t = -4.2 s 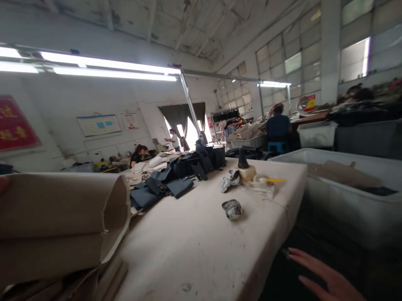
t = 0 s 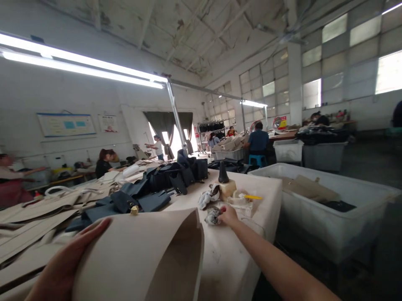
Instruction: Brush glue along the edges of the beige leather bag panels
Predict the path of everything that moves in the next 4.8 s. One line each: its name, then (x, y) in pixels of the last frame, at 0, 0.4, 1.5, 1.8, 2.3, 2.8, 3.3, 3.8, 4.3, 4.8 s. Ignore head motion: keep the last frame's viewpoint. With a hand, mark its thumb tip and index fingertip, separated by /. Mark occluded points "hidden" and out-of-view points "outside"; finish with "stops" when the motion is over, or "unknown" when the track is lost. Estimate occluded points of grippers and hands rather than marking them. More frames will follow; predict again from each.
beige leather bag with gold clasp: (141, 259) (181, 243) (200, 229) (199, 230) (198, 236) (205, 262) (208, 255) (208, 258) (209, 264) (210, 269)
small crumpled grey rag: (213, 217) (212, 214) (210, 207) (210, 207) (210, 207) hidden hidden hidden hidden hidden
yellow-handled glue brush: (249, 197) (249, 197) (256, 194) (254, 190) (254, 197) (301, 239) (275, 229) (271, 226) (297, 246) (280, 245)
left hand: (119, 222)/(123, 215) (163, 204)/(164, 200) (182, 212)/(178, 206) (182, 213)/(177, 207) (182, 214)/(181, 207) (184, 213)/(186, 208) (187, 220)/(189, 213) (189, 216)/(188, 210) unknown
right hand: (219, 217)/(220, 211) (239, 210)/(239, 209) (259, 185)/(255, 194) (251, 186)/(252, 189) (253, 195)/(252, 195) (303, 235)/(300, 233) (277, 224)/(274, 228) (271, 220)/(269, 225) (300, 241)/(295, 241) (283, 239)/(282, 243)

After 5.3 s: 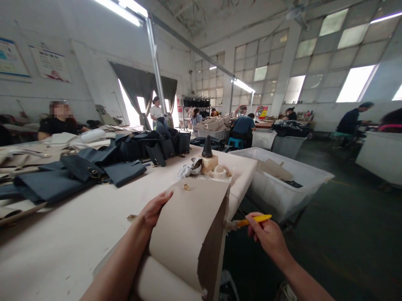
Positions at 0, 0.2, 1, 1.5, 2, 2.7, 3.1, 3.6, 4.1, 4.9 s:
beige leather bag with gold clasp: (187, 237) (188, 238) (188, 235) (188, 234) (188, 235) (187, 244) (187, 242) (187, 214) (188, 225) (175, 244)
yellow-handled glue brush: (247, 222) (247, 236) (243, 212) (245, 207) (243, 209) (251, 235) (247, 251) (279, 232) (247, 237) (230, 265)
left hand: (176, 196)/(177, 194) (176, 196)/(175, 194) (177, 196)/(177, 195) (177, 197)/(176, 194) (179, 198)/(178, 196) (178, 198)/(180, 195) (180, 198)/(181, 196) (181, 161)/(182, 160) (165, 183)/(165, 181) (155, 203)/(155, 203)
right hand: (247, 215)/(246, 220) (247, 229)/(245, 236) (241, 209)/(240, 213) (243, 206)/(242, 207) (241, 209)/(239, 211) (249, 234)/(247, 242) (251, 244)/(247, 250) (283, 227)/(274, 229) (248, 230)/(243, 239) (226, 256)/(225, 265)

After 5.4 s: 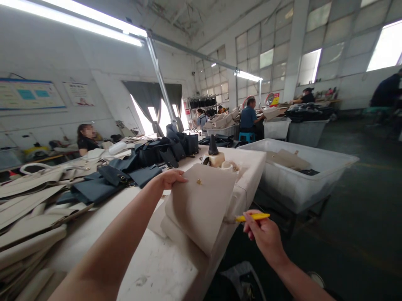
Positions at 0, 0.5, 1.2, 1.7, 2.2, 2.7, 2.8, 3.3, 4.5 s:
beige leather bag with gold clasp: (198, 209) (198, 211) (199, 214) (194, 170) (197, 211) (204, 214) (202, 214) (202, 214) (194, 214)
yellow-handled glue brush: (246, 218) (265, 228) (283, 230) (290, 222) (285, 231) (256, 224) (256, 226) (254, 221) (254, 229)
right hand: (244, 215)/(242, 220) (265, 221)/(262, 226) (286, 224)/(281, 226) (294, 219)/(287, 220) (288, 228)/(282, 228) (255, 221)/(254, 224) (256, 223)/(255, 229) (256, 220)/(254, 222) (253, 223)/(250, 231)

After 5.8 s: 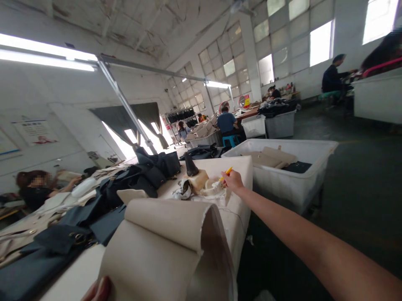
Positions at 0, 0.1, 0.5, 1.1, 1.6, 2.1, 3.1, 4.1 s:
beige leather bag with gold clasp: (167, 267) (167, 265) (167, 281) (168, 276) (170, 281) (172, 295) outside (164, 300)
yellow-handled glue brush: (224, 176) (227, 176) (271, 206) (263, 298) (269, 288) outside outside outside
right hand: (221, 170)/(223, 176) (223, 172)/(226, 177) (273, 196)/(271, 203) (265, 271)/(266, 290) (268, 285)/(264, 290) (268, 292)/(265, 294) outside outside

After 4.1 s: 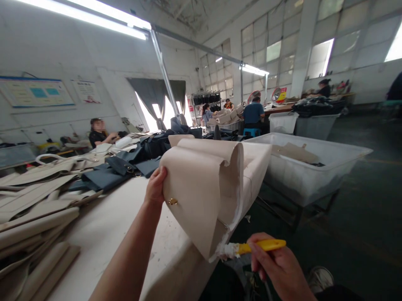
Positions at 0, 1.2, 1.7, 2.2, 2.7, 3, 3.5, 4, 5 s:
beige leather bag with gold clasp: (201, 192) (189, 226) (201, 224) (199, 216) (194, 199) (189, 206) (191, 210) (193, 215) (194, 223)
yellow-handled glue brush: (248, 248) hidden (321, 258) (318, 250) (310, 232) (295, 216) (246, 186) (249, 203) (252, 208)
left hand: (165, 167)/(168, 167) (166, 162)/(172, 166) (192, 152)/(188, 161) (179, 153)/(183, 156) (163, 168)/(167, 165) (154, 176)/(159, 173) (162, 179)/(165, 178) (161, 179)/(166, 179) (166, 183)/(170, 184)

